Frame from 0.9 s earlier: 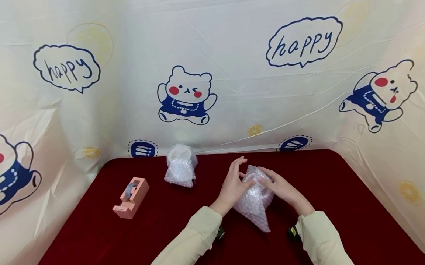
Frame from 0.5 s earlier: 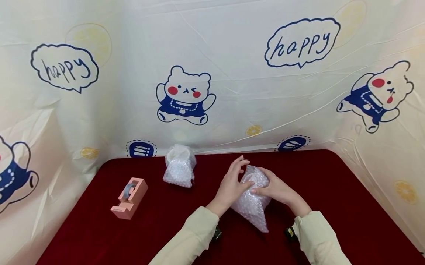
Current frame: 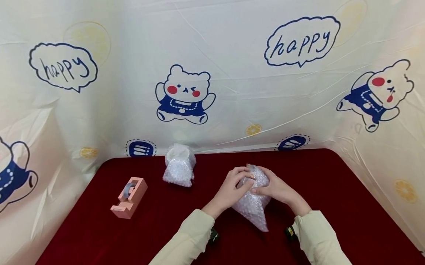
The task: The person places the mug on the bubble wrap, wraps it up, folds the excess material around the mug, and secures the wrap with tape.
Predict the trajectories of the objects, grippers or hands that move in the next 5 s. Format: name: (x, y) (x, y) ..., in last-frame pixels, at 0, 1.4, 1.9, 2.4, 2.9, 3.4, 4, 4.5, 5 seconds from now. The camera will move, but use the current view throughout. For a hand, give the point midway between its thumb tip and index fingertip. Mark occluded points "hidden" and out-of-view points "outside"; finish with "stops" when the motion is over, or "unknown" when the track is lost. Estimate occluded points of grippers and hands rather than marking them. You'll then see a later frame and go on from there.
left hand: (249, 181) (245, 187) (246, 194) stops
right hand: (248, 178) (249, 178) (249, 177) (252, 171) (250, 173) (250, 176) (250, 174) (252, 171) (255, 170)

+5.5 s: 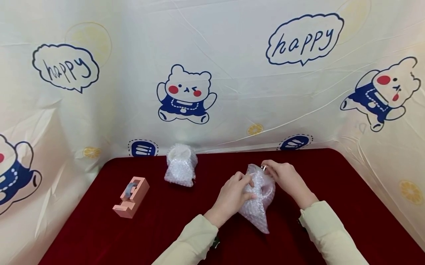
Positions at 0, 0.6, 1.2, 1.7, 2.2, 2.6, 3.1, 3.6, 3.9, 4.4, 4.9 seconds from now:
right hand: (259, 167) (261, 170) (260, 173) (261, 175) (260, 173) (260, 170) (261, 169) (259, 174) (258, 173) (248, 179) (251, 180)

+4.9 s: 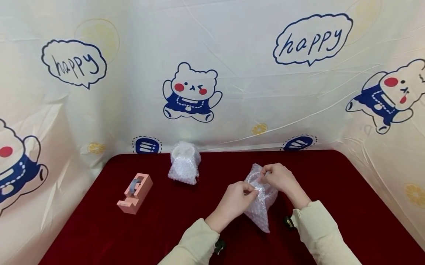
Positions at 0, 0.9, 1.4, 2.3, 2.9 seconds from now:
left hand: (252, 195) (247, 198) (246, 200) (241, 204) (238, 208)
right hand: (255, 180) (254, 181) (256, 177) (263, 173) (265, 173)

